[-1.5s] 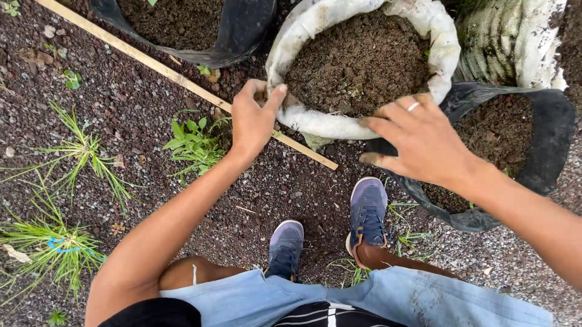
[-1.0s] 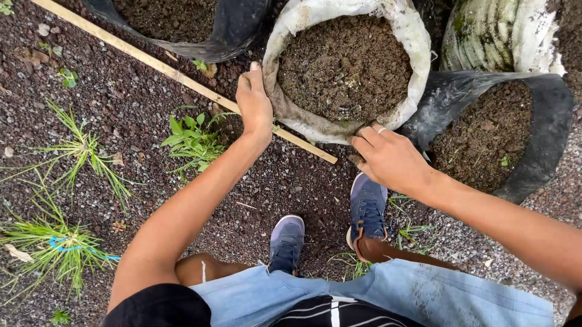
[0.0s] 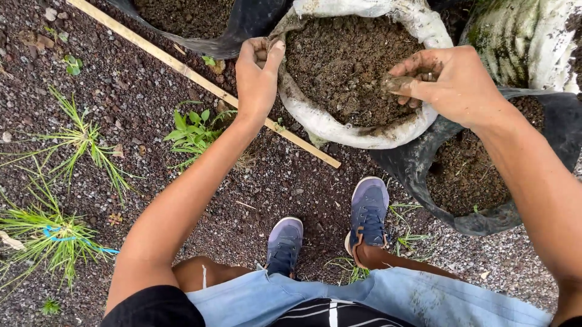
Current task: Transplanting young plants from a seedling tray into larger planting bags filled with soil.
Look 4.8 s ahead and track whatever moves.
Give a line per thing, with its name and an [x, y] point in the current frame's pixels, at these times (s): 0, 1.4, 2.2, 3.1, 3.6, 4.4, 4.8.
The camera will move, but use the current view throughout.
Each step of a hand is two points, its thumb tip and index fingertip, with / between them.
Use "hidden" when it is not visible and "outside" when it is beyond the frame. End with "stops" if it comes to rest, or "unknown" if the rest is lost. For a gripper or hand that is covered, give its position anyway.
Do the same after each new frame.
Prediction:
white sack of soil with rolled rim: [356, 69] [362, 67] [368, 65] [362, 64] [356, 57] [369, 68] [367, 62]
left hand: [278, 44]/[272, 46] [282, 74]/[277, 69] [283, 74]/[281, 69] outside outside [307, 110]/[288, 84] [381, 196]/[394, 175]
right hand: [390, 89]/[392, 81] [323, 72]/[328, 35] [332, 110]/[335, 75] [365, 77]/[369, 23] [315, 74]/[339, 15] [376, 92]/[366, 43] [499, 162]/[515, 139]

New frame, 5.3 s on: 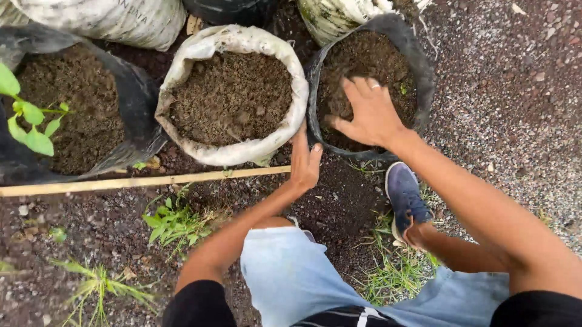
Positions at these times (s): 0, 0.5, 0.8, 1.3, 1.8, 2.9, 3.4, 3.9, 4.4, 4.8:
black planting bag of soil: [368, 89] [366, 89] [356, 86] [363, 85] [365, 82] [359, 89] stops
left hand: [318, 143]/[303, 116] [317, 121]/[303, 104] [333, 110]/[304, 74] [341, 98]/[304, 63] [337, 125]/[347, 108] [340, 148]/[335, 148] [358, 141]/[355, 130] [478, 324]/[412, 312] outside unknown
right hand: [329, 118]/[343, 82] [441, 74]/[419, 68] [404, 76]/[397, 53] [398, 81]/[399, 69] [377, 141]/[350, 115] [362, 87]/[360, 55] [430, 87]/[408, 59] outside outside unknown

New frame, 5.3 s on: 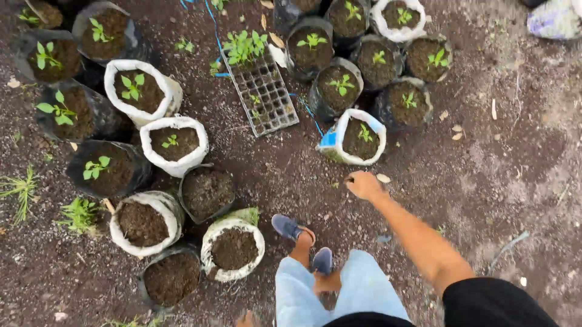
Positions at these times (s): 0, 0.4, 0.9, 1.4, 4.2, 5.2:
left hand: [247, 297]/[249, 313] [193, 230]/[193, 235] [176, 217]/[181, 207] [179, 198]/[174, 198] [178, 198]/[173, 200] [177, 201]/[180, 211]
right hand: [345, 185]/[346, 182] [249, 166]/[250, 164] [218, 161]/[210, 164] [210, 172]/[207, 163] [221, 190]/[202, 189] [214, 193]/[199, 189]

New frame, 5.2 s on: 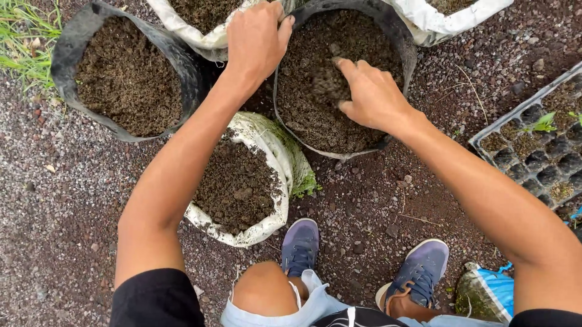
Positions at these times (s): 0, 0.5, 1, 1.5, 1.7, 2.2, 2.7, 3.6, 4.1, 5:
black planting bag of soil: [342, 80] [347, 81] [345, 81] [342, 80] [341, 80] [342, 79] [344, 78] [336, 75] [335, 67] [335, 67]
right hand: [343, 105]/[341, 61] [310, 109]/[310, 83] [336, 84]/[316, 40] [360, 140]/[352, 69] [352, 115]/[346, 72] [372, 106]/[359, 88] [361, 78]/[333, 67] [357, 86]/[348, 54] [501, 111]/[512, 106] outside

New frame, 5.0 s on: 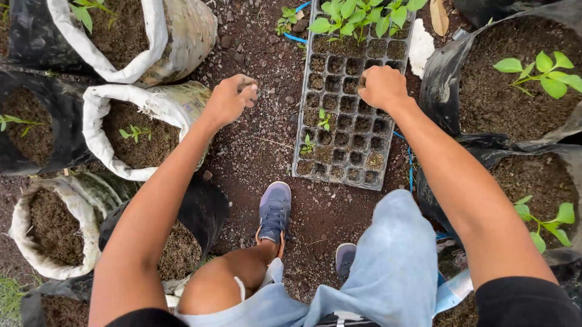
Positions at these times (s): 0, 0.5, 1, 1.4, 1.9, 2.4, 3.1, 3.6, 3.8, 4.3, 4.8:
plastic seedling tray: [353, 100] [359, 102] [360, 106] [365, 112] [367, 112] [366, 112] [366, 115] [360, 115] [365, 132] stops
leafy seedling with root ball: [362, 18] [362, 18] [362, 18] [362, 18] [362, 18] [368, 20] [362, 26] [339, 31] [305, 43] [225, 115] [192, 174]
left hand: [253, 86]/[255, 83] [302, 60]/[307, 62] [301, 62]/[310, 59] [316, 54]/[323, 52] [324, 57]/[325, 56] [324, 54]/[327, 52] [318, 55]/[324, 52] [301, 60]/[308, 57] [283, 80]/[286, 75] [173, 243]/[185, 238] [164, 243]/[166, 226]
right hand: [360, 91]/[365, 78] [311, 86]/[319, 82] [300, 83]/[314, 84] [303, 88]/[320, 85] [315, 81]/[323, 81] [352, 47]/[357, 41] [352, 50]/[357, 51] [341, 64]/[357, 42] [323, 70]/[325, 61] [255, 127]/[253, 118] [228, 177]/[229, 168]

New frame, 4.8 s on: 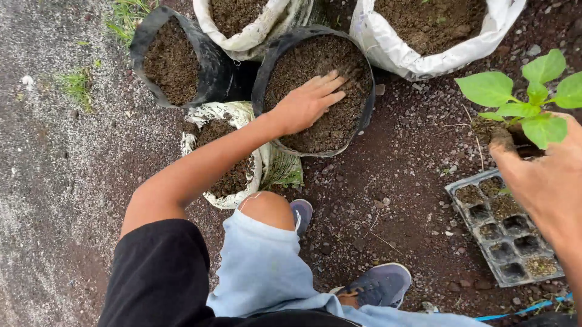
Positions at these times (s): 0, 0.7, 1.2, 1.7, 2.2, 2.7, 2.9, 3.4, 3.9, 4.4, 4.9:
leafy seedling with root ball: [527, 102] [352, 102] [312, 88] [297, 92] [291, 82] [235, 71] [233, 65] [241, 74] [243, 76] [260, 70] [248, 77]
left hand: [326, 107]/[344, 96] [325, 94]/[332, 76] [303, 115]/[309, 98] [308, 113]/[295, 107] [310, 114]/[303, 109] [299, 108]/[299, 97] [300, 109]/[289, 102] [289, 108]/[293, 101] [288, 96]/[284, 79] [291, 99]/[289, 82] [286, 101]/[292, 77]
right hand: [504, 140]/[519, 132] [389, 136]/[400, 132] [360, 124]/[370, 117] [350, 122]/[356, 118] [345, 114]/[360, 119] [305, 89]/[306, 76] [302, 85]/[300, 77] [305, 92]/[306, 76] [306, 95]/[304, 78] [313, 88]/[318, 85] [307, 94]/[308, 80]

